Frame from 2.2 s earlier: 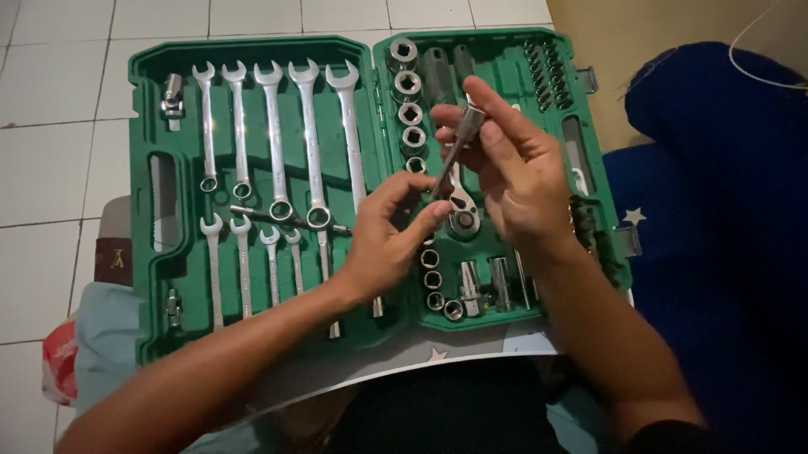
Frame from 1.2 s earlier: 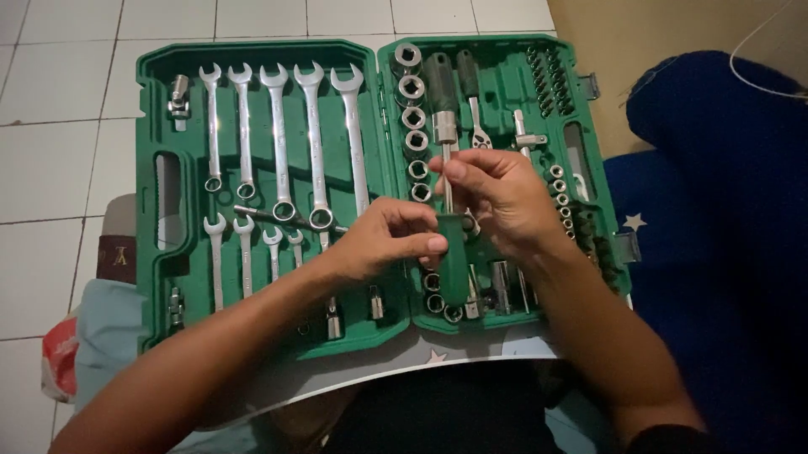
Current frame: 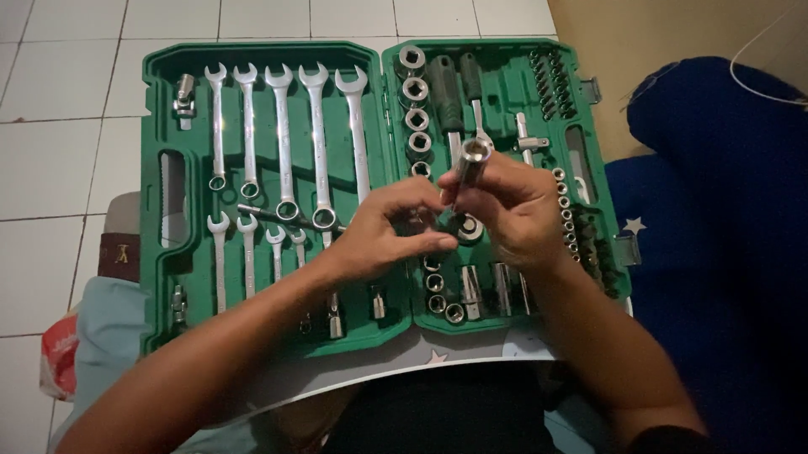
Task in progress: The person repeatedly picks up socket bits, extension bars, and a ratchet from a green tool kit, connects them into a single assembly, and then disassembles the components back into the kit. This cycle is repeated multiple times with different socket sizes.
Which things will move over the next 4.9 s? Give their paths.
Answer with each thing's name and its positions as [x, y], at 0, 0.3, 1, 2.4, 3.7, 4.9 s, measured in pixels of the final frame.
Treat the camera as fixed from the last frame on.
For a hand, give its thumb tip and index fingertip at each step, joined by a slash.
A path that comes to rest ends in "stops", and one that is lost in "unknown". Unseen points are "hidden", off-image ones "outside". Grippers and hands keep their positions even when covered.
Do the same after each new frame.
green-handled socket driver: [451, 217] [449, 225] [441, 219] [436, 187] [434, 146] [435, 152]
small chrome socket: [473, 159] [455, 136] [436, 128] [473, 214] [451, 232] [451, 237]
left hand: [450, 238]/[452, 217] [450, 255]/[454, 247] [446, 240]/[448, 244] [417, 181]/[427, 154] [408, 162]/[421, 116] [405, 177]/[415, 108]
right hand: [461, 194]/[451, 188] [459, 176]/[437, 171] [438, 178]/[420, 175] [454, 205]/[437, 193] [448, 184]/[457, 156] [447, 178]/[414, 153]

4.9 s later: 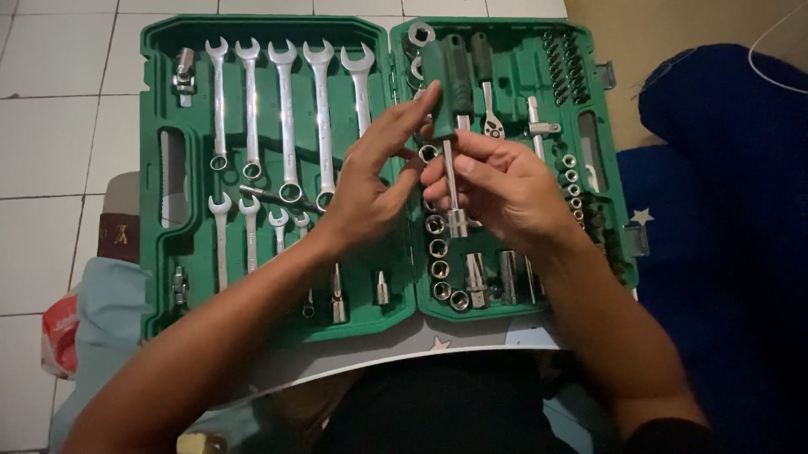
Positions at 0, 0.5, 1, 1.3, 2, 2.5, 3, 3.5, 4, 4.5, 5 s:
green-handled socket driver: [444, 134] [444, 141] [444, 145] [437, 152] [463, 188] [456, 195] [458, 205] [448, 207] [463, 214] [473, 201] [471, 209]
small chrome socket: [458, 223] [461, 229] [459, 234] [473, 224] [477, 93] [464, 98] [467, 112] [463, 114] [459, 124] [460, 116] [447, 121]
left hand: [412, 160]/[425, 86] [422, 157]/[436, 98] [428, 156]/[440, 99] [416, 148]/[430, 110] [462, 212]/[457, 209] [452, 211]/[457, 216] [458, 220]/[453, 223] [452, 229]/[441, 221] [475, 235]/[455, 242] [452, 171]/[448, 110] [435, 114]/[455, 104]
right hand: [457, 161]/[423, 135] [455, 163]/[421, 157] [454, 163]/[420, 167] [456, 171]/[437, 128] [480, 145]/[458, 146] [471, 150]/[446, 157] [464, 153]/[449, 174] [455, 151]/[429, 166] [468, 139]/[444, 105] [468, 131]/[443, 146] [454, 129]/[451, 165]

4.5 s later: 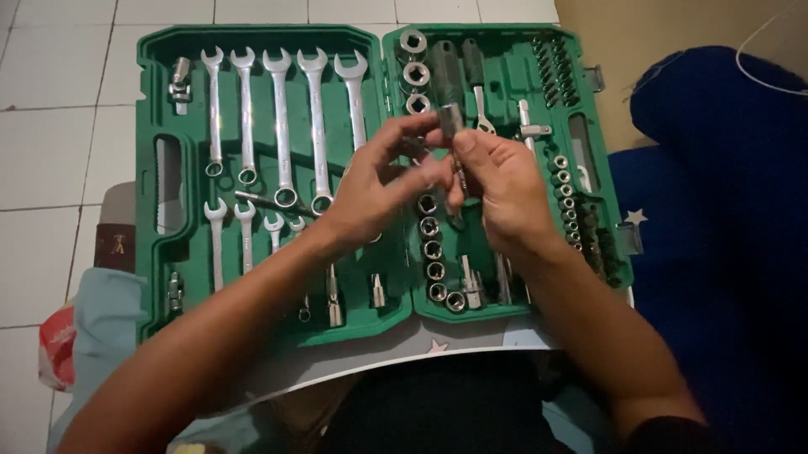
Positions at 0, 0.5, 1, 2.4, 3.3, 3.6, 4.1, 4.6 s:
green-handled socket driver: [466, 204] [463, 212] [462, 212] [454, 218] [418, 159] [409, 145] [398, 149] [405, 156]
left hand: [444, 175]/[439, 115] [426, 120]/[447, 110] [433, 125]/[452, 116] [449, 251]/[440, 249] [409, 187]/[418, 182] [412, 181]/[419, 165] [408, 167]/[421, 156] [403, 167]/[426, 165]
right hand: [459, 136]/[435, 150] [445, 134]/[443, 169] [447, 138]/[438, 174] [472, 118]/[431, 132] [471, 126]/[450, 106] [470, 129]/[455, 101] [472, 126]/[454, 102] [478, 127]/[465, 98]

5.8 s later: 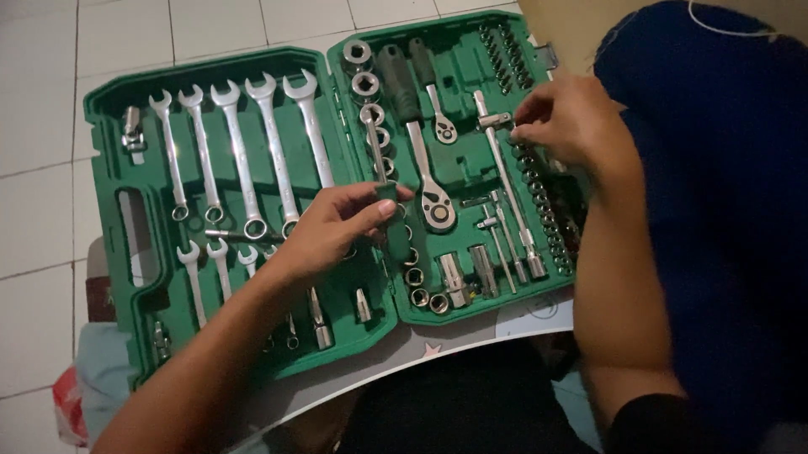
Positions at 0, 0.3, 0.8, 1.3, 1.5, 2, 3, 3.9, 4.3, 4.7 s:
green-handled socket driver: [386, 190] [394, 197] [399, 201] [402, 204] [418, 204] [434, 203] [435, 206] [410, 205] [369, 199] [368, 196]
small chrome socket: [520, 151] [520, 151] [520, 151] [520, 151] [520, 151] [522, 152] [529, 101] [459, 137] [409, 129] [402, 134]
left hand: [390, 203]/[413, 196] [399, 211]/[418, 206] [403, 214]/[422, 210] [409, 216]/[425, 214] [423, 214]/[442, 211] [442, 220]/[453, 216] [441, 222]/[457, 215] [414, 221]/[433, 216] [382, 215]/[378, 209] [379, 208]/[376, 207]
right hand: [514, 137]/[517, 121] [513, 138]/[518, 125] [508, 133]/[515, 127] [534, 138]/[539, 143] [538, 138]/[537, 141] [517, 152]/[531, 152] [521, 116]/[524, 91] [469, 139]/[446, 120] [404, 144]/[397, 103] [403, 153]/[399, 108]

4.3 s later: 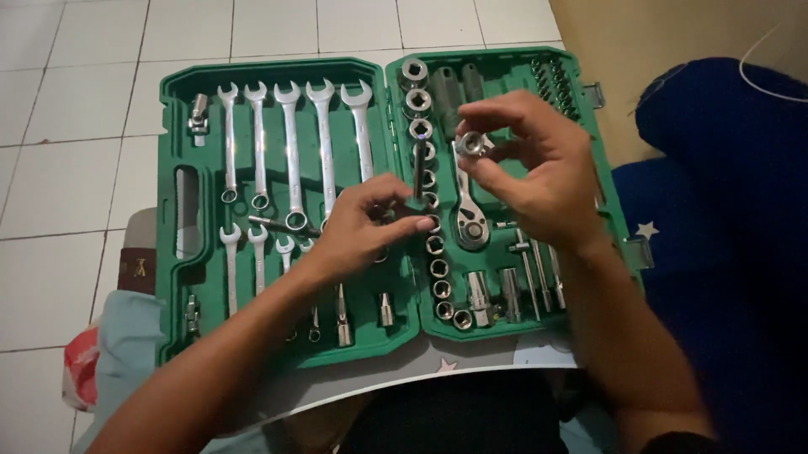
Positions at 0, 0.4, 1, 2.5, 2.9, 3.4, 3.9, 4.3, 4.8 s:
green-handled socket driver: [415, 206] [415, 203] [414, 197] [406, 186] [406, 192] [408, 191] [406, 191] [408, 193] [431, 196]
small chrome socket: [472, 144] [462, 148] [453, 153] [463, 137] [482, 123] [480, 124] [472, 126] stops
left hand: [427, 222]/[422, 217] [426, 215]/[421, 214] [428, 216]/[417, 216] [415, 193]/[432, 175] [418, 195]/[427, 168] [425, 199]/[427, 178] [419, 198]/[422, 186] [424, 198]/[425, 185] [438, 211]/[449, 193]
right hand: [462, 158]/[463, 119] [458, 166]/[462, 124] [464, 155]/[443, 125] [481, 143]/[465, 117] [495, 128]/[485, 100] [486, 126]/[486, 99] [479, 131]/[476, 104] [473, 134]/[472, 109] [477, 129]/[470, 105]

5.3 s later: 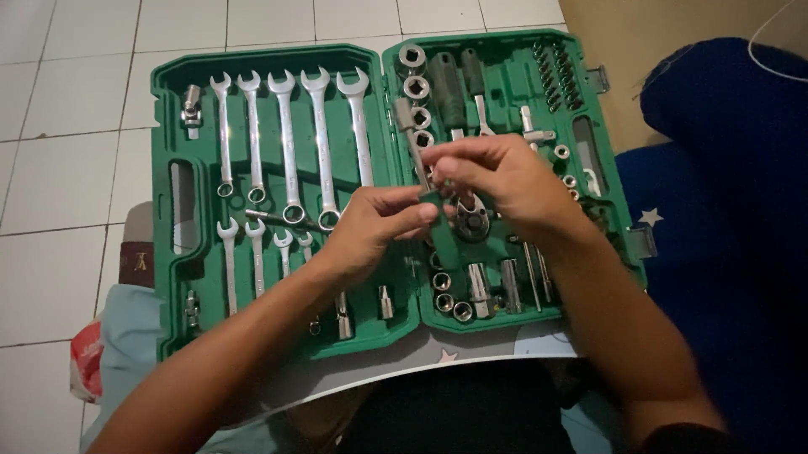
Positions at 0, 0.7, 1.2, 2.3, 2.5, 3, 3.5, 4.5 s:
green-handled socket driver: [431, 198] [438, 225] [449, 224] [439, 208] [431, 201] [421, 195] [408, 168] [423, 156]
small chrome socket: [404, 115] [445, 135] [439, 132] [457, 160] [471, 191] [474, 205] [452, 242] [434, 239]
left hand: [432, 208]/[450, 193] [445, 242]/[443, 226] [443, 235]/[449, 230] [432, 212]/[439, 188] [431, 211]/[438, 181] [427, 203]/[434, 177] [400, 166]/[410, 147] [405, 130]/[415, 116]
right hand: [439, 163]/[425, 157] [433, 175]/[439, 199] [440, 162]/[431, 196] [438, 189]/[431, 192] [440, 205]/[432, 205] [441, 212]/[428, 199] [429, 200]/[421, 168] [450, 168]/[432, 151]

